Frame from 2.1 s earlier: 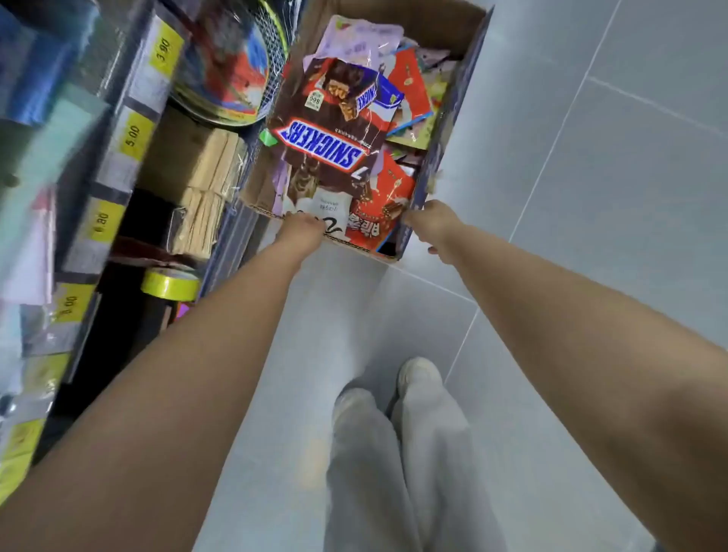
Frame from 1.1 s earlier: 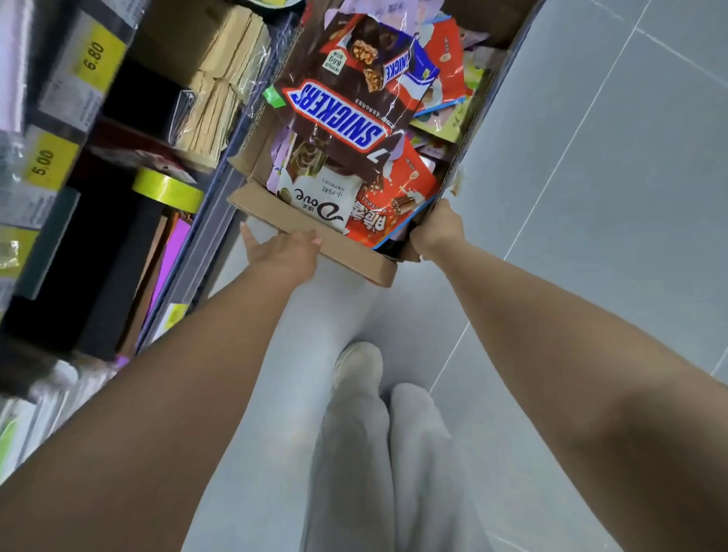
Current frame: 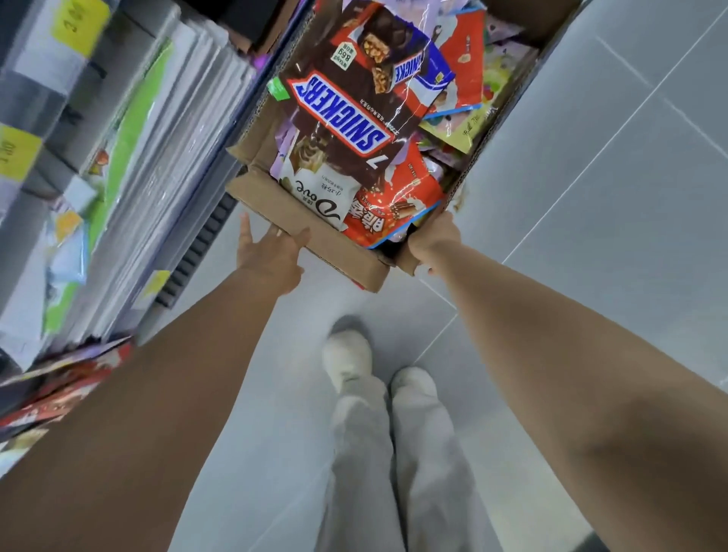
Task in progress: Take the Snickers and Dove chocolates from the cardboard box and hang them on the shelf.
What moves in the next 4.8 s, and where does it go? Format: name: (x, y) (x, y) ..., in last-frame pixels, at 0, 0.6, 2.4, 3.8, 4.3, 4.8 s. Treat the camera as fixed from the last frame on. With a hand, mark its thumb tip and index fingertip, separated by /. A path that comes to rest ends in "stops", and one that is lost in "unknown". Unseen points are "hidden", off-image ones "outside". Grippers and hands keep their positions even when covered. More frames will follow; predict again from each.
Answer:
open cardboard box: (389, 123) (361, 153) (372, 148) stops
brown Snickers bag: (362, 97) (362, 97) (427, 257) outside outside outside
white Dove chocolate bag: (318, 182) (318, 182) (289, 185) hidden hidden outside
pink snack pouch: hidden hidden (278, 175) (304, 166) stops
left hand: (303, 260)/(307, 221) (277, 244)/(282, 252) (269, 258)/(273, 259) unknown
right hand: (406, 230)/(429, 223) (346, 294)/(360, 286) (439, 253)/(449, 247) unknown

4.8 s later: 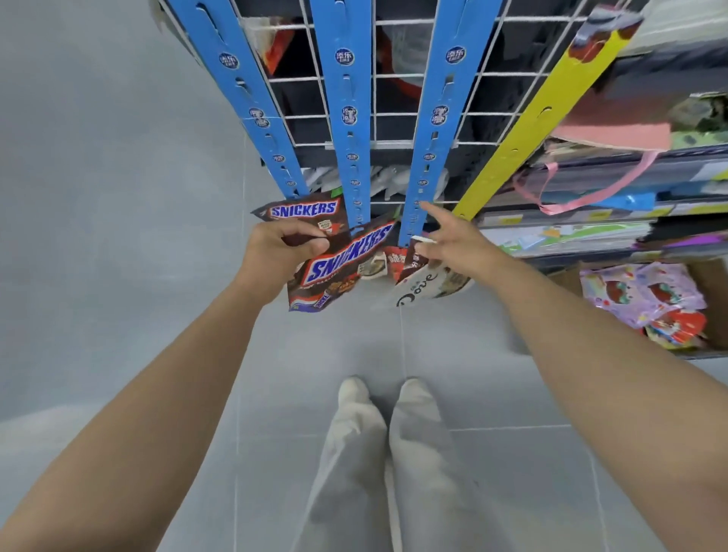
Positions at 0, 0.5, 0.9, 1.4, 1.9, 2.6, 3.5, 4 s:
brown Snickers bag: (341, 262) (312, 226) (329, 212) (323, 184) (324, 177) (304, 204) (269, 190) (269, 190)
white Dove chocolate bag: (430, 281) (332, 251) (328, 243) (322, 220) (316, 219) (355, 257) (374, 258) (374, 249)
left hand: (326, 240)/(323, 234) (274, 212)/(270, 210) (293, 197)/(295, 197) (279, 166)/(282, 169) (284, 160)/(274, 169) (294, 214)/(290, 193) (356, 242)/(354, 233) (362, 227)/(361, 223)
right hand: (414, 247)/(413, 210) (341, 215)/(341, 209) (337, 207)/(337, 204) (331, 179)/(328, 185) (333, 175)/(329, 188) (366, 238)/(365, 242) (385, 250)/(387, 255) (391, 236)/(391, 237)

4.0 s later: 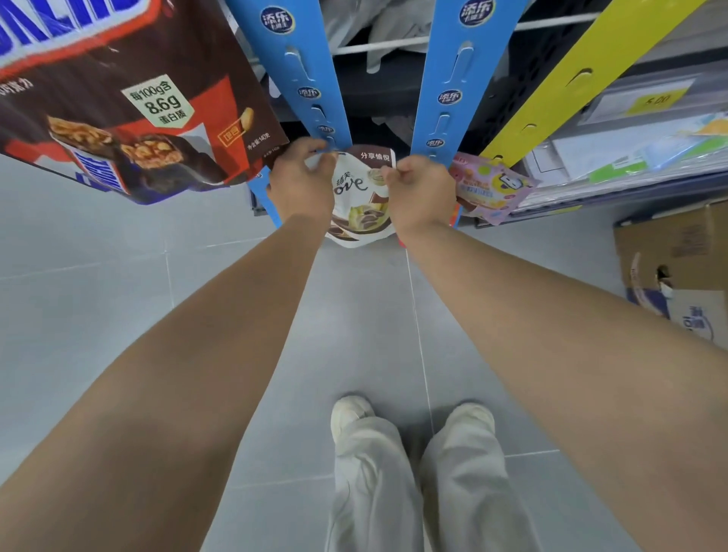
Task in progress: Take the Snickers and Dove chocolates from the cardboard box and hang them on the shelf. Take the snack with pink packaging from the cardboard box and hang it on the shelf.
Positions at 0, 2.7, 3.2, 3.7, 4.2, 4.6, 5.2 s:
white Dove chocolate bag: (358, 196) hidden hidden hidden hidden hidden (305, 213)
left hand: (326, 151)/(324, 143) outside outside outside outside outside outside
right hand: (391, 163)/(391, 168) outside outside outside outside outside outside

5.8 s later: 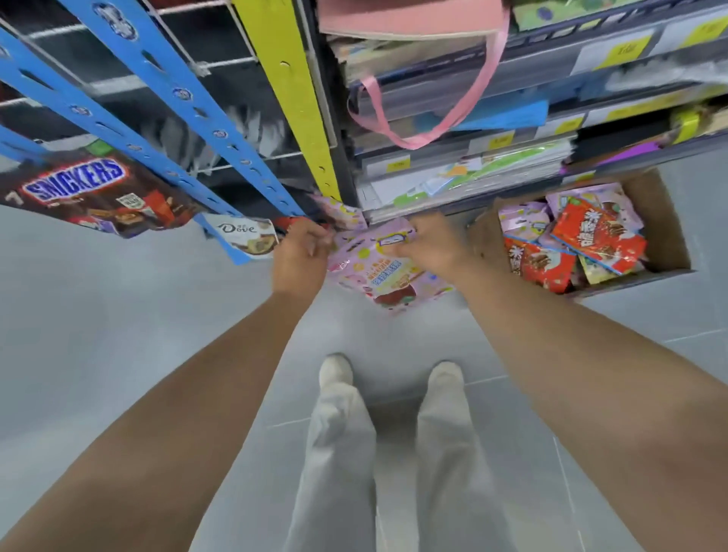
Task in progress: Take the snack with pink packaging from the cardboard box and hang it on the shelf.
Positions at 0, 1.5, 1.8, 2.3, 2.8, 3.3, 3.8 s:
pink snack pouch: (370, 259) (346, 203) (347, 205) (335, 207) (337, 218) hidden hidden
pink snack pouch: (389, 267) (364, 214) (363, 220) (362, 220) (357, 216) (344, 205) (346, 191)
left hand: (324, 242)/(326, 238) (330, 175)/(330, 184) (323, 177)/(325, 181) (317, 191)/(310, 188) (330, 196)/(333, 182) (315, 165)/(319, 160) (319, 159)/(318, 160)
right hand: (383, 251)/(388, 240) (358, 198)/(364, 198) (359, 203)/(363, 204) (369, 214)/(369, 214) (357, 205)/(359, 207) (345, 178)/(348, 191) (349, 169)/(355, 184)

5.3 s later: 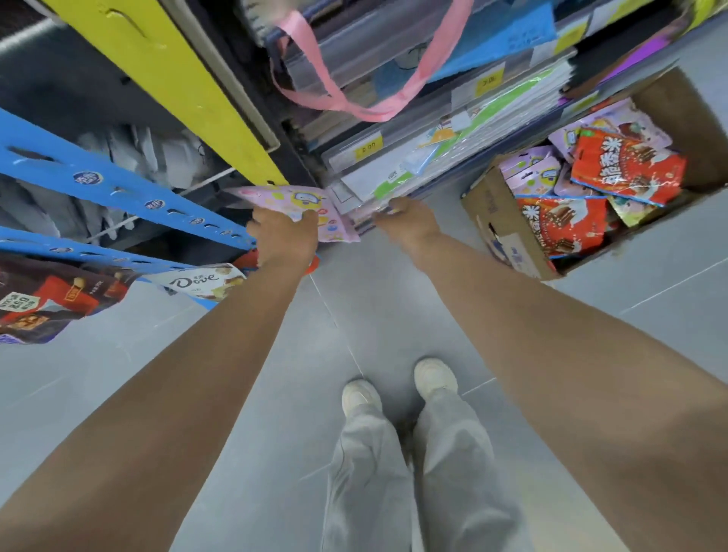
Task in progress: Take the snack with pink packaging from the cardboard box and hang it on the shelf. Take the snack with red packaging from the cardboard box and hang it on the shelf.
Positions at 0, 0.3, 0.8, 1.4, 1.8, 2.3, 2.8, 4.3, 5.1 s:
red snack pouch: (563, 224) (563, 224) (563, 224) (532, 236) (566, 203) (555, 226) (627, 132) (235, 268) (260, 251)
red snack pouch: (627, 167) (627, 167) (627, 167) (605, 173) (610, 180) (619, 184) (665, 156) (316, 278) (300, 272)
left hand: (307, 211)/(268, 212) (499, 186)/(463, 173) (598, 176)/(576, 167) (510, 209)/(503, 199) (569, 158)/(567, 156) (546, 191)/(534, 190) (639, 112)/(634, 108) (207, 279)/(213, 273) (237, 252)/(241, 246)
right hand: (372, 215)/(381, 210) (560, 192)/(556, 188) (709, 189)/(692, 192) (618, 146)/(627, 128) (612, 166)/(624, 143) (631, 164)/(633, 158) (711, 133)/(702, 137) (303, 275)/(312, 272) (286, 277)/(279, 252)

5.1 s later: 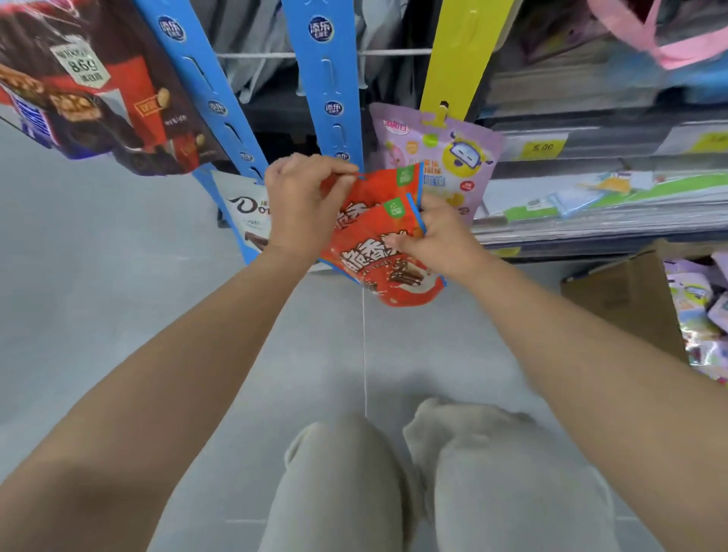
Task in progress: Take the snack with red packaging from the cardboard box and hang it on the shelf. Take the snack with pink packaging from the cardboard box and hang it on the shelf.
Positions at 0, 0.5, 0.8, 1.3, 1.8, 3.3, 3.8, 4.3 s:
red snack pouch: (370, 193) (380, 221) (376, 219) (354, 253) (354, 253) hidden hidden hidden
red snack pouch: (389, 250) (392, 227) (388, 220) (386, 209) (382, 171) (340, 214) stops
left hand: (351, 173)/(357, 172) (358, 161)/(352, 162) (353, 137)/(344, 150) (354, 168)/(359, 160) (341, 110)/(347, 110) (712, 273)/(592, 221) outside outside
right hand: (381, 240)/(385, 211) (394, 203)/(395, 204) (390, 192)/(392, 193) (380, 183)/(383, 190) (388, 135)/(389, 160) outside outside outside

